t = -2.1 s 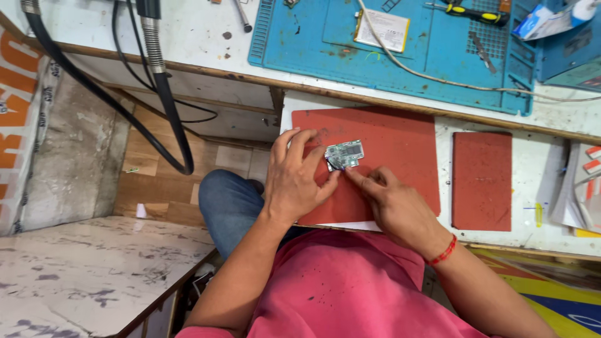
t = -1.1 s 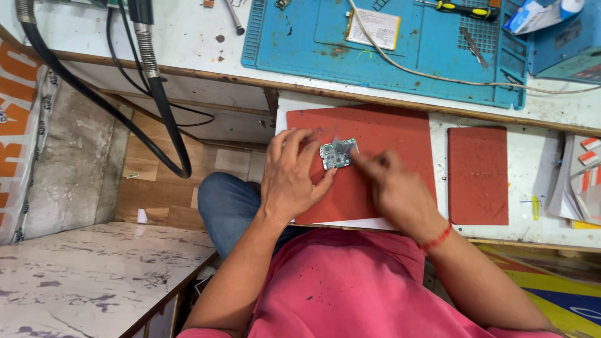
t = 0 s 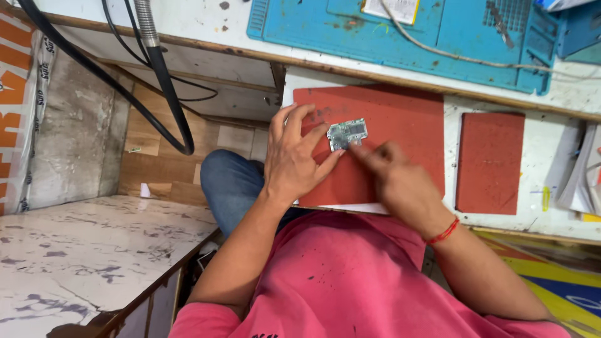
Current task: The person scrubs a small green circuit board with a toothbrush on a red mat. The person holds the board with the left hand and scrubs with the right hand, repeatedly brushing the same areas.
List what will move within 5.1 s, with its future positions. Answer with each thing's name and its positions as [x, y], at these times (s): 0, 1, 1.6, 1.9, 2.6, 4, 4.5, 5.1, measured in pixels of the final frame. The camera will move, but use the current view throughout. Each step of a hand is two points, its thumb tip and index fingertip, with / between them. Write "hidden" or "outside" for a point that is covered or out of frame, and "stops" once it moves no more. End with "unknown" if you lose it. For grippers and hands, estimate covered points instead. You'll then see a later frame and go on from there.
toothbrush: [345, 142] [352, 121] [346, 147] [365, 124] [368, 125] [350, 131] [345, 147] [359, 123]
left hand: [337, 154]/[325, 126] [335, 155]/[324, 128] [338, 156]/[328, 129] [339, 158]/[329, 131] [342, 155]/[331, 127] [338, 157]/[325, 130] [343, 157]/[328, 110] [343, 156]/[329, 116]
right hand: [383, 172]/[354, 143] [385, 157]/[362, 131] [382, 176]/[357, 148] [395, 159]/[376, 129] [398, 165]/[378, 133] [388, 168]/[362, 135] [380, 175]/[356, 147] [388, 160]/[368, 130]

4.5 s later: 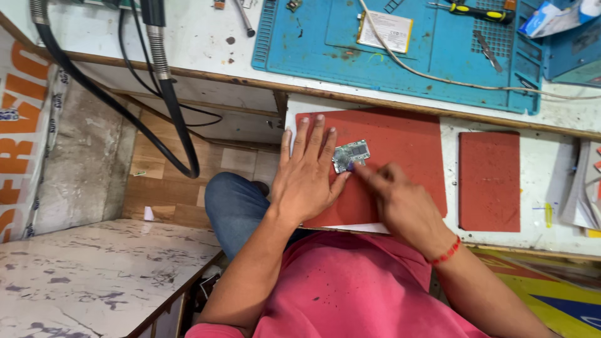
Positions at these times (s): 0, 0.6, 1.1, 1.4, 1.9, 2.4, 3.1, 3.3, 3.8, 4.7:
toothbrush: [347, 163] [361, 140] [347, 146] [343, 149] [347, 165] [344, 162] [349, 166] [355, 157] [352, 162] [365, 140]
left hand: [346, 173]/[331, 128] [346, 172]/[332, 134] [343, 171]/[327, 133] [343, 174]/[330, 140] [344, 174]/[333, 140] [342, 170]/[331, 142] [343, 173]/[331, 145] [343, 172]/[332, 144] [344, 174]/[331, 145] [343, 175]/[331, 150]
right hand: [382, 190]/[358, 163] [390, 175]/[369, 147] [383, 181]/[357, 153] [385, 187]/[358, 155] [387, 192]/[356, 162] [377, 188]/[352, 160] [379, 191]/[355, 163] [391, 188]/[366, 159] [385, 191]/[360, 163] [393, 178]/[373, 148]

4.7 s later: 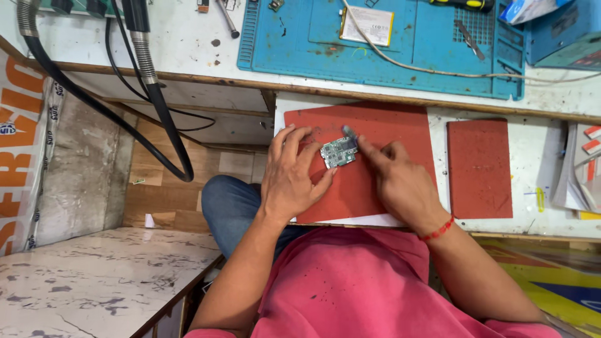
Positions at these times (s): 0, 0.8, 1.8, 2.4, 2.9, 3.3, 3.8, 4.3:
toothbrush: [352, 135] [339, 165] [343, 154] [343, 136] [332, 162] [347, 141] [344, 151] [351, 153]
right hand: [381, 172]/[360, 143] [377, 184]/[351, 158] [379, 185]/[352, 155] [376, 178]/[350, 152] [364, 184]/[339, 160] [385, 177]/[359, 147] [383, 181]/[356, 154] [385, 179]/[360, 150]

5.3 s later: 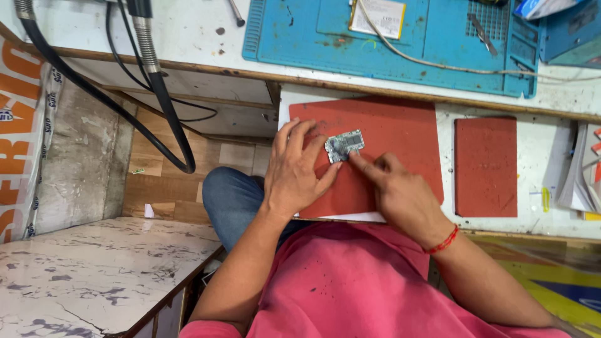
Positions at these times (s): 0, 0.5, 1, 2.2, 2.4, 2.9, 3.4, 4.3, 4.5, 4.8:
toothbrush: [344, 153] [338, 151] [347, 144] [339, 155] [339, 160] [343, 151] [347, 141] [335, 155] [339, 146] [332, 155]

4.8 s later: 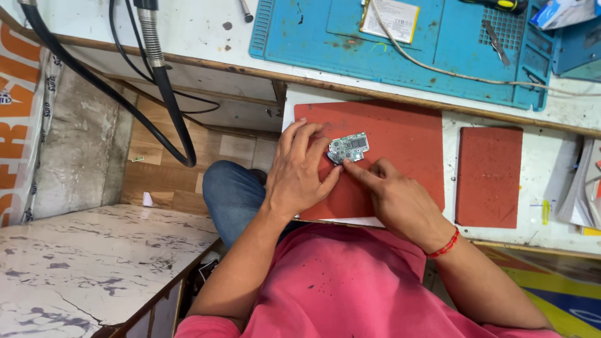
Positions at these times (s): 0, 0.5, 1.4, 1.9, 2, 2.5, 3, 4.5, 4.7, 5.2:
toothbrush: [338, 159] [341, 161] [349, 153] [345, 155] [355, 140] [353, 133] [351, 135] [346, 153] [349, 146] [359, 137]
right hand: [380, 185]/[347, 157] [378, 184]/[348, 158] [390, 184]/[360, 151] [380, 180]/[354, 151] [387, 172]/[365, 144] [387, 166]/[364, 140] [383, 170]/[362, 141] [382, 181]/[354, 153] [388, 177]/[360, 148] [388, 169]/[368, 142]

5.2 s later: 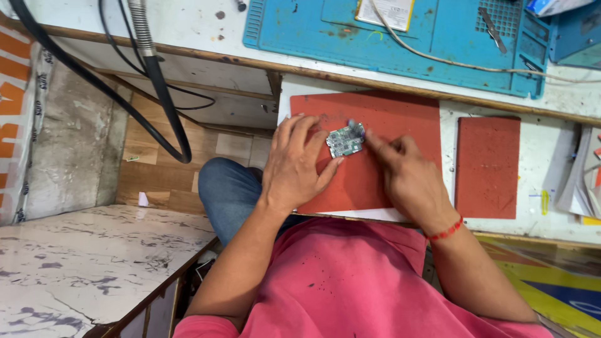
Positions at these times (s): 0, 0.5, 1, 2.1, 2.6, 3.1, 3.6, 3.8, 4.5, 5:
toothbrush: [358, 130] [353, 136] [349, 141] [343, 139] [346, 154] [344, 146] [344, 151] [340, 148] [351, 141] [344, 152]
right hand: [387, 163]/[367, 135] [389, 170]/[362, 139] [385, 170]/[360, 142] [373, 160]/[353, 140] [391, 178]/[355, 151] [379, 179]/[355, 148] [377, 180]/[351, 150] [380, 176]/[352, 149] [381, 171]/[358, 142] [374, 175]/[351, 149]

